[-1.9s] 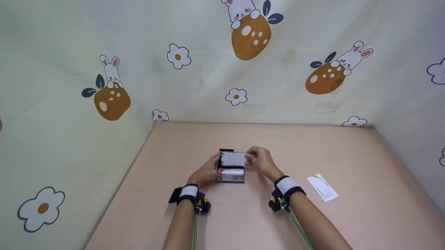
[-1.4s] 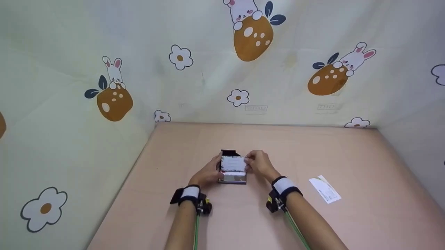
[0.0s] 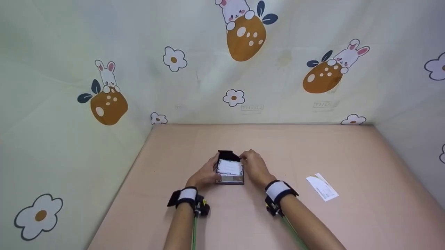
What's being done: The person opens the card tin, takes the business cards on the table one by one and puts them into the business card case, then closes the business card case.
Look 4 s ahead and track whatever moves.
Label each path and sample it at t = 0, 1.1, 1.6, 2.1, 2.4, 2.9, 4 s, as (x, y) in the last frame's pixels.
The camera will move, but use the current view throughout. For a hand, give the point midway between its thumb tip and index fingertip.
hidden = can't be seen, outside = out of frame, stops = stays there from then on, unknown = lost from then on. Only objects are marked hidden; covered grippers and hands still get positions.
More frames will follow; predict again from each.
right hand: (238, 163) (231, 178) (229, 177) (232, 173) (232, 177) (233, 182) (267, 184)

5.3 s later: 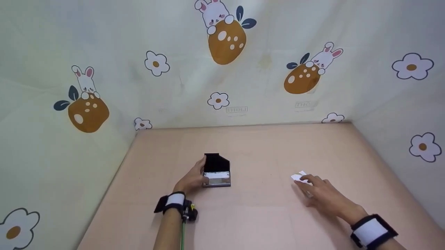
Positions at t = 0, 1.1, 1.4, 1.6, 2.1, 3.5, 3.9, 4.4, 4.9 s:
white business card with gold curve: (305, 182) (306, 187) (308, 186) (310, 186) (314, 186) (288, 187) (274, 178) (262, 171) (253, 166)
right hand: (298, 195) (301, 191) (303, 191) (304, 190) (307, 189) (288, 178) (276, 172) (265, 165) (257, 163)

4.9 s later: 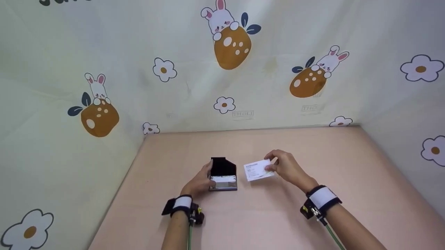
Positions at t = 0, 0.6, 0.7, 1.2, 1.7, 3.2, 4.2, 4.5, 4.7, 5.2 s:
white business card with gold curve: (259, 170) (249, 168) (247, 167) (233, 164) (226, 168) (223, 176) stops
left hand: (211, 174) (211, 174) (211, 174) (211, 174) (211, 175) (210, 175) (211, 174) (211, 174) (211, 173) (204, 170)
right hand: (263, 167) (252, 165) (251, 164) (236, 162) (230, 164) (227, 175) (228, 181) (230, 175) (235, 166) (237, 170)

